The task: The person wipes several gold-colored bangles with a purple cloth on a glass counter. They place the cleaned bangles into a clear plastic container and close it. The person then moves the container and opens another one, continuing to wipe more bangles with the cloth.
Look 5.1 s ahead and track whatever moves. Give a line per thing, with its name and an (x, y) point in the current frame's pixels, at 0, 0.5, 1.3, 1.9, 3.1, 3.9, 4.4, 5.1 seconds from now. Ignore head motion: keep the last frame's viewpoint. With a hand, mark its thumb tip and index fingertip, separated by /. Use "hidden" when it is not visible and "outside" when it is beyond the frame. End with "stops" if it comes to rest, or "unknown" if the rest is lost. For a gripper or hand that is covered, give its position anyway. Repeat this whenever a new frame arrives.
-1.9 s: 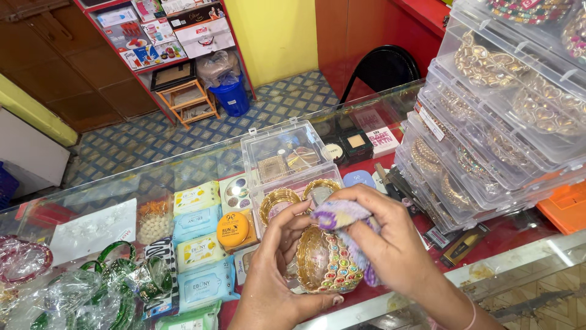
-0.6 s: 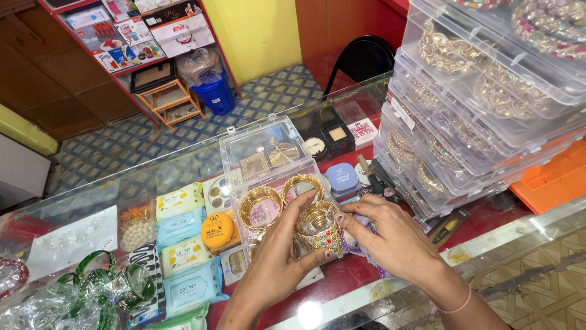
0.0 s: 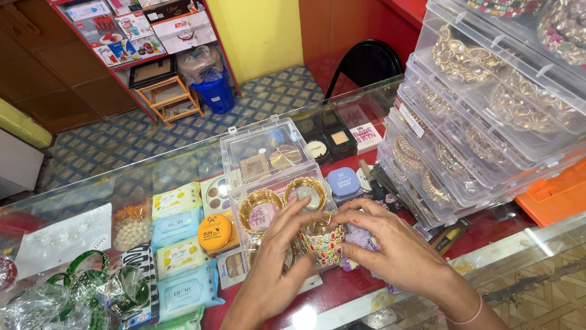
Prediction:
purple cloth: (361, 242) (396, 224) stops
gold bangle set with colorful stones: (322, 240) (314, 231) (318, 238) (317, 241) (300, 240) stops
clear plastic container of gold bangles: (279, 197) (279, 197) (279, 197) (279, 197) (279, 197) (285, 217) (271, 223) (265, 236)
left hand: (307, 261)/(319, 218) (286, 218)/(297, 200) (295, 220)/(299, 204) (300, 223)/(302, 215) (234, 202)/(225, 173) (241, 209)/(216, 170) (180, 196)/(225, 181) (298, 244)/(293, 209)
right hand: (338, 250)/(334, 226) (341, 250)/(334, 228) (346, 247)/(332, 232) (341, 252)/(326, 224) (353, 214)/(353, 188) (336, 163)/(338, 151) (361, 146)/(337, 141) (329, 238)/(316, 203)

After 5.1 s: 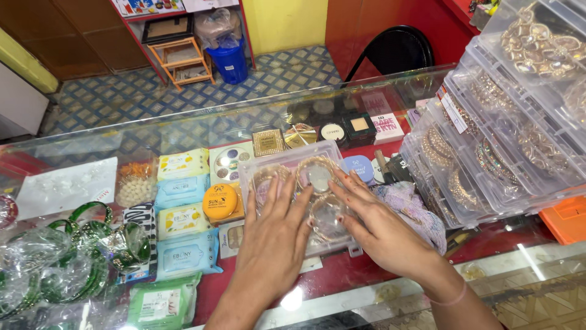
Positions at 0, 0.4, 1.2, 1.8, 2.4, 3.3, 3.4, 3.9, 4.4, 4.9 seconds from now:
gold bangle set with colorful stones: (331, 218) (331, 218) (331, 218) (331, 218) (331, 218) (325, 180) (325, 186) (329, 160) hidden hidden
clear plastic container of gold bangles: (298, 202) (294, 187) (299, 174) (301, 175) (294, 179) (294, 169) (293, 171) (286, 149) hidden hidden
left hand: (308, 222)/(307, 186) (301, 205)/(312, 179) (321, 215)/(323, 182) (303, 198)/(314, 165) (263, 198)/(269, 164) (262, 189)/(231, 166) (262, 191)/(236, 167) (250, 176)/(214, 141) unknown
right hand: (340, 220)/(330, 183) (346, 233)/(335, 207) (342, 231)/(336, 209) (341, 225)/(337, 206) (275, 247)/(282, 231) (320, 191)/(362, 145) (327, 209)/(353, 181) (326, 191)/(344, 141) unknown

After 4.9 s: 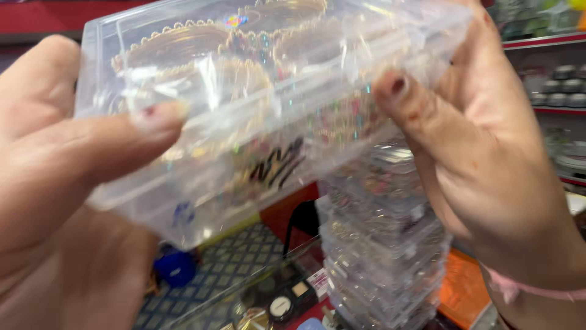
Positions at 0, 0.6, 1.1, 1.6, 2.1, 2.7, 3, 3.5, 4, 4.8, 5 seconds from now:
gold bangle set with colorful stones: (343, 82) outside outside outside outside outside (526, 6) hidden hidden hidden hidden
clear plastic container of gold bangles: (266, 105) outside outside outside outside outside (428, 22) (385, 35) hidden hidden hidden
left hand: (164, 126)/(168, 56) outside (424, 22)/outside (428, 44)/outside (449, 42)/outside (439, 21)/outside (414, 96)/outside (362, 192)/(327, 123) (333, 258)/(323, 195) outside/(343, 274) outside/(348, 287)
right hand: (393, 80)/outside outside outside outside outside (462, 9)/outside (416, 124)/(471, 25) (360, 200)/(379, 144) (321, 249)/(336, 200) outside/(356, 287) outside/(361, 301)

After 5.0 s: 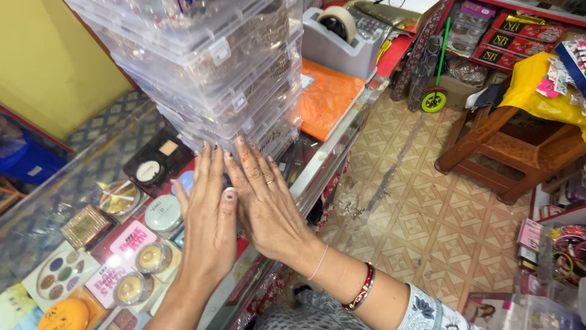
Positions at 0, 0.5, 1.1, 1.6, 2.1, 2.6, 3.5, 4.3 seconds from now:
purple cloth: (197, 200) (197, 200) (136, 319) outside hidden hidden hidden hidden
left hand: (229, 188)/(215, 149) (216, 226)/(210, 196) (152, 302)/(102, 273) outside outside unknown
right hand: (240, 199)/(230, 152) (242, 228)/(222, 188) (176, 295)/(142, 266) outside outside outside outside unknown

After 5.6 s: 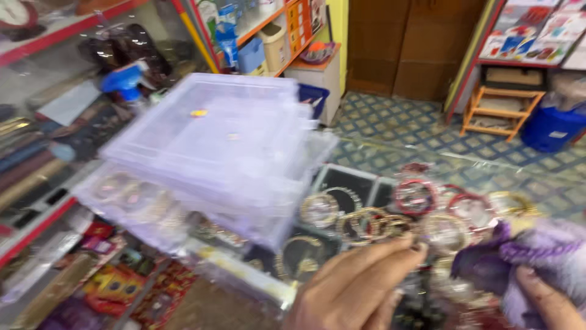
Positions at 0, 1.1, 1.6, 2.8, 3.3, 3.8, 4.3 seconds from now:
purple cloth: (526, 266) (334, 180) (366, 228) hidden hidden (414, 245) (348, 310)
empty clear plastic container: (206, 128) (185, 115) (220, 125) (372, 245) (329, 282) (315, 294) (321, 295)
left hand: (388, 282)/(417, 247) (246, 210)/(215, 141) (168, 188)/(182, 168) (327, 290)/(316, 237) (273, 328)/(267, 290) (260, 326)/(258, 304) (265, 327)/(296, 308)
right hand: (488, 270)/(524, 213) (324, 191)/(337, 146) (346, 238)/(380, 200) (324, 254)/(335, 221) (357, 262)/(356, 227) (419, 252)/(421, 221) outside/(346, 290)

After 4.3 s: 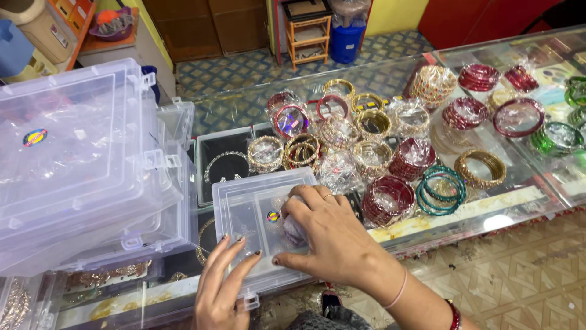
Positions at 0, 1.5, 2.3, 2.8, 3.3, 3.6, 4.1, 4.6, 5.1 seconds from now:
purple cloth: (297, 225) (331, 240) (315, 256) (307, 240) (335, 133) (342, 117) (262, 141) (267, 134) (367, 97)
empty clear plastic container: (270, 229) (280, 239) (262, 232) (254, 231) (276, 228) (282, 220) (262, 236) (249, 226) (248, 221)
pale gold bangles in plastic wrap: (266, 154) (266, 154) (266, 154) (266, 154) (266, 154) (266, 154) (257, 161) (294, 165) (368, 126)
left hand: (237, 295)/(255, 258) (270, 274)/(241, 235) (214, 247)/(217, 229) (217, 270)/(204, 245) (260, 224)/(195, 198) (236, 209)/(216, 192) (203, 236)/(195, 232) (202, 237)/(193, 227) (195, 250)/(190, 228)
right hand: (280, 266)/(287, 213) (339, 272)/(314, 222) (325, 281)/(306, 256) (318, 256)/(304, 238) (327, 161)/(315, 132) (320, 140)/(323, 114) (267, 173)/(253, 155) (258, 153)/(263, 129) (355, 115)/(371, 96)

